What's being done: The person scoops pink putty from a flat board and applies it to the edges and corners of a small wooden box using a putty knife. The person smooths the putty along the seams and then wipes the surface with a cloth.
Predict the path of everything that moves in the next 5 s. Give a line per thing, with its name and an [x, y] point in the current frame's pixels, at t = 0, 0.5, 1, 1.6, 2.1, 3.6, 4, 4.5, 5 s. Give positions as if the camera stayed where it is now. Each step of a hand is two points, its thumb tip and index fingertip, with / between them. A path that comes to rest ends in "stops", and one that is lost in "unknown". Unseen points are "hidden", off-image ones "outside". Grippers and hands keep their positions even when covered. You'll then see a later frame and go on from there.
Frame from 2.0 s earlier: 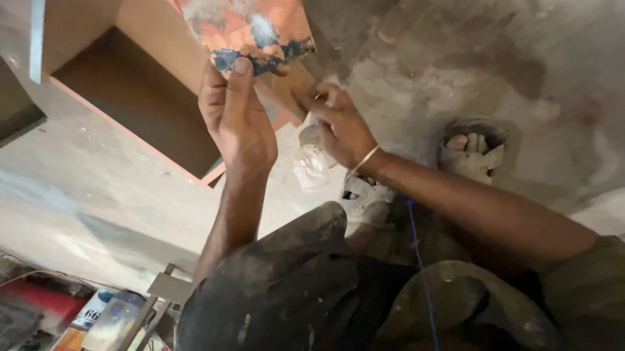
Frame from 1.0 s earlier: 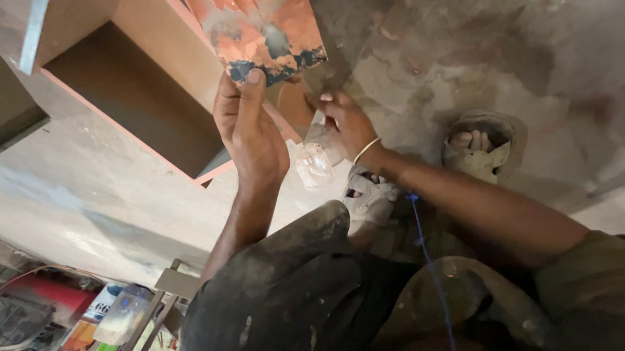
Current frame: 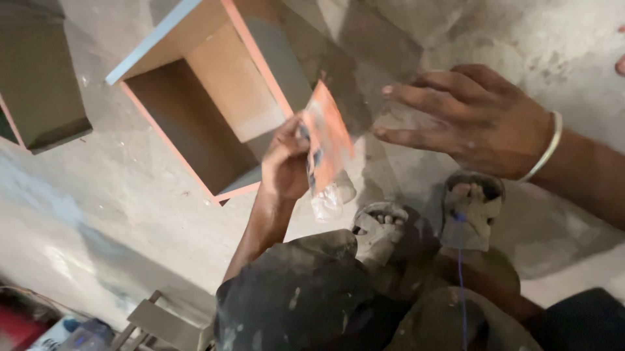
orange-stained flat putty scraper: [325, 138] [319, 75] [522, 125] outside [373, 14] [300, 105] [200, 104] [196, 174] [150, 134]
wooden drawer with narrow blue front and pink edges: [210, 98] [210, 98] [249, 125] [115, 165] [77, 186] [97, 303] stops
wooden drawer with wide blue front and pink edges: [39, 83] [39, 83] [39, 83] [39, 83] [39, 83] [39, 83] [101, 199] [75, 208] [43, 219]
left hand: [305, 146]/[318, 117] [225, 119]/[242, 108] [191, 48]/[216, 50] [112, 154]/[120, 138] [82, 181]/[91, 166] unknown
right hand: [423, 122]/[374, 130] [344, 102]/[343, 105] [528, 128]/[531, 123] [378, 3]/outside [379, 0]/[402, 10] [292, 98]/[308, 103] [193, 104]/[203, 98] [187, 167]/[196, 166] [144, 132]/[148, 132]

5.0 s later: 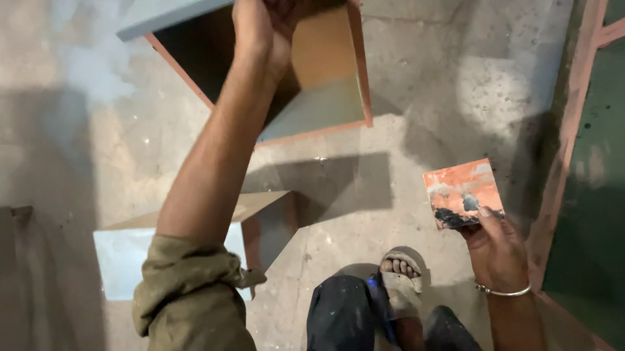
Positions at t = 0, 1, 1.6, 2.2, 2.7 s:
orange-stained flat putty scraper: [463, 194] [476, 232] [519, 263] outside outside
wooden drawer with narrow blue front and pink edges: [210, 244] [210, 244] [349, 93] [330, 15] [330, 15]
wooden drawer with wide blue front and pink edges: [278, 63] [392, 143] [392, 143] [392, 143] hidden
left hand: outside/[272, 3] [256, 187]/[256, 175] [353, 78]/[361, 70] outside unknown
right hand: [488, 213]/[471, 199] [502, 252]/[486, 240] [534, 284]/[529, 267] outside outside

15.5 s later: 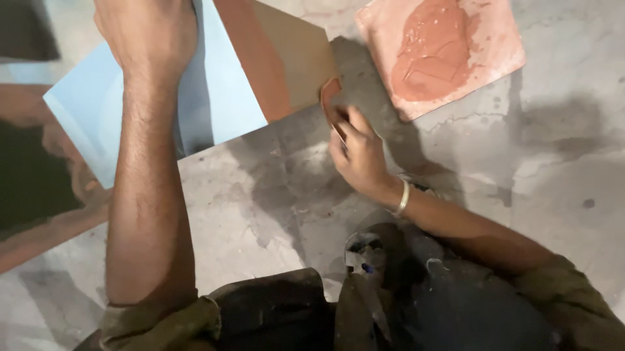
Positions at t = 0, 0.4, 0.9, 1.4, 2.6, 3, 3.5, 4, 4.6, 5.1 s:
orange-stained flat putty scraper: [332, 105] [365, 100] [382, 116] [367, 123] [371, 86] [370, 107] [444, 87] [400, 98] [404, 79] [401, 86]
wooden drawer with blue front and yellowish sides: [210, 78] [268, 83] [281, 79] [284, 75] [309, 82] [301, 89] [268, 105] [258, 130] [250, 138] [260, 140]
left hand: outside outside/[265, 12] outside/[265, 29] outside/[264, 30] outside/[283, 56] [279, 3]/[275, 55] [261, 26]/[253, 63] [269, 114]/[222, 122] [249, 233]/[236, 207] [246, 216]/[219, 208]
right hand: [342, 130]/[339, 109] [369, 103]/[359, 102] [381, 106]/[357, 91] [368, 120]/[349, 105] [375, 87]/[378, 85] [381, 105]/[375, 97] [455, 94]/[450, 80] [411, 95]/[410, 92] [410, 82]/[411, 79] [410, 81]/[404, 78]

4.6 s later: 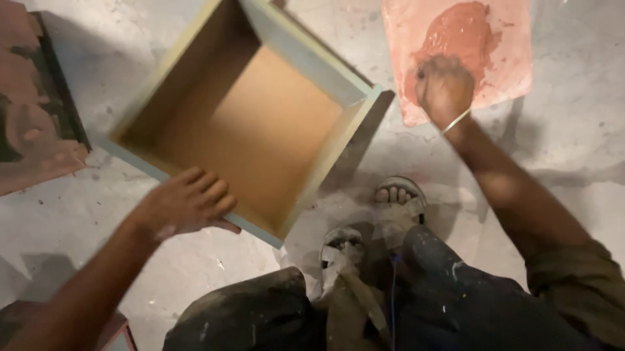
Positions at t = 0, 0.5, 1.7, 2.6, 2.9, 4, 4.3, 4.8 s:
orange-stained flat putty scraper: [418, 80] [416, 87] [496, 39] [262, 181] [259, 256] [104, 117] [66, 129] [79, 137]
wooden drawer with blue front and yellowish sides: [246, 122] [255, 123] [217, 117] [193, 144] [195, 146] [188, 153] stops
left hand: [236, 228]/[223, 199] [232, 206]/[202, 195] [112, 133]/[81, 118] [111, 158]/[90, 147] [109, 155]/[86, 148] [128, 159]/[101, 151] [134, 159]/[107, 150] [136, 158]/[108, 147]
right hand: [424, 84]/[426, 80] [426, 84]/[420, 79] [466, 66]/[465, 79] [274, 190]/[261, 168] [268, 250]/[249, 233] [110, 117]/[86, 106] [73, 127]/[72, 128] [74, 132]/[72, 136]

